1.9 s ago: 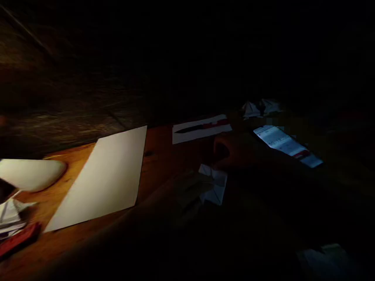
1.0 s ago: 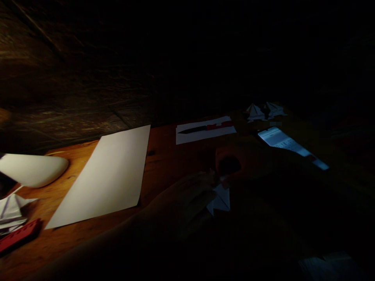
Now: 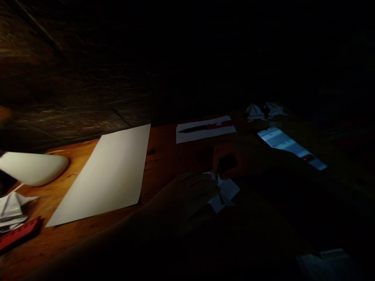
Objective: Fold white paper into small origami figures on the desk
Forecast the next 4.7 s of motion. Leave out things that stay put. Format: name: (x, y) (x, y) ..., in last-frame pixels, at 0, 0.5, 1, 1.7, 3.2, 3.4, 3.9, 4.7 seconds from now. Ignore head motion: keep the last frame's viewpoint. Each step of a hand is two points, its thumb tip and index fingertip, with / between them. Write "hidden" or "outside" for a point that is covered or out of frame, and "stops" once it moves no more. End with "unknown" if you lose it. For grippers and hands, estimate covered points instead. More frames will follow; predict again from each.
right hand: (222, 177)/(216, 175) (218, 176)/(216, 179) (225, 179)/(224, 181) (225, 178)/(222, 180) (216, 174)/(224, 174) (211, 171)/(222, 172) (216, 171)/(222, 171) (218, 171)/(223, 172)

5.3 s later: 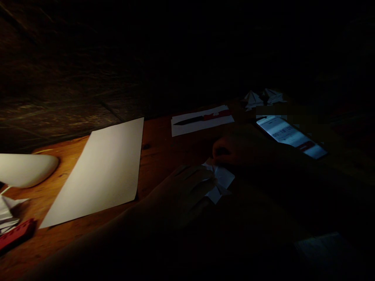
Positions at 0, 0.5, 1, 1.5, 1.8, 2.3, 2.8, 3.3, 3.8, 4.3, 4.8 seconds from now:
right hand: (213, 160)/(216, 161) (213, 162)/(219, 163) (213, 165)/(221, 164) (212, 162)/(218, 163) (215, 163)/(220, 163) (212, 168)/(223, 166) (223, 165)/(225, 167) (214, 166)/(212, 166) (218, 164)/(213, 168) (226, 161)/(220, 167) (228, 157)/(218, 166)

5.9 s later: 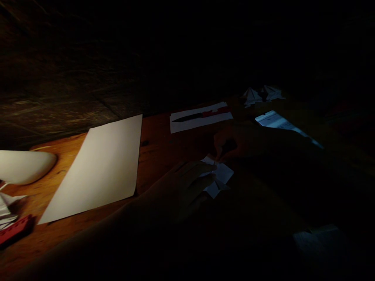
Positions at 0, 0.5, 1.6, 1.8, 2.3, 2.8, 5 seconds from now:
right hand: (219, 161)/(219, 162) (210, 158)/(214, 155) (214, 167)/(213, 155) (220, 164)/(209, 153) (212, 160)/(206, 151) (207, 162)/(193, 160) (203, 162)/(204, 160)

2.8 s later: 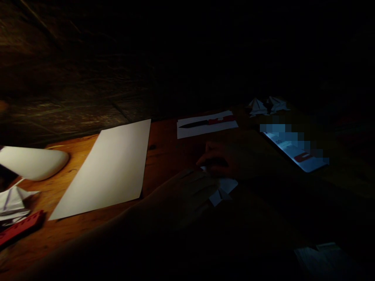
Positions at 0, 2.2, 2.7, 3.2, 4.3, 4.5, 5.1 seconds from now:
right hand: (211, 169)/(198, 166) (208, 168)/(209, 166) (205, 169)/(209, 166) (207, 167)/(207, 165) (205, 166)/(202, 156) (204, 165)/(202, 155) (214, 168)/(207, 158)

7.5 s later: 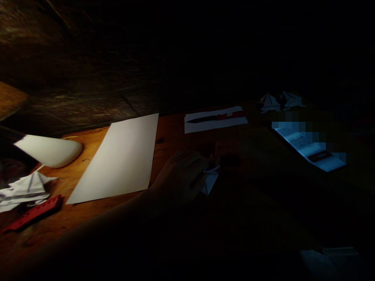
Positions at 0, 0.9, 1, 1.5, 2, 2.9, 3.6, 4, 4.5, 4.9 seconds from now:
small folded white paper: (210, 176) (206, 181) (206, 181) (204, 182) (202, 176) (201, 168) (201, 157) (204, 161) (203, 157) (205, 153)
left hand: (204, 175)/(210, 168) (201, 183)/(210, 177) (201, 184)/(210, 176) (198, 179)/(210, 177) (190, 169)/(204, 164) (199, 188)/(209, 155) (188, 161)/(202, 152) (198, 158)/(201, 158) (198, 156)/(199, 147) (192, 148)/(193, 142)
right hand: (214, 174)/(206, 165) (219, 178)/(211, 170) (219, 177)/(216, 177) (218, 178)/(216, 179) (221, 167)/(210, 168) (216, 159)/(211, 158) (213, 152)/(213, 149) (210, 153)/(217, 158) (209, 154)/(216, 152) (212, 148)/(213, 143)

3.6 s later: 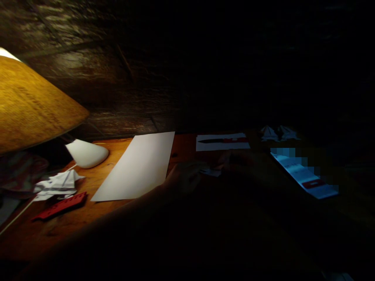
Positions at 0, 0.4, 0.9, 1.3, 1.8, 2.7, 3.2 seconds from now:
small folded white paper: (210, 172) (212, 175) (212, 172) (214, 169) (215, 170) (218, 187) (217, 188)
left hand: (198, 174)/(211, 168) (209, 172)/(210, 173) (208, 171)/(208, 163) (204, 164)/(204, 159) (201, 164)/(205, 164) (213, 190)/(219, 187) (213, 192)/(219, 189)
right hand: (221, 169)/(221, 166) (218, 170)/(224, 175) (218, 170)/(223, 169) (220, 165)/(221, 162) (222, 164)/(222, 165) (222, 187)/(218, 176) (224, 186)/(214, 173)

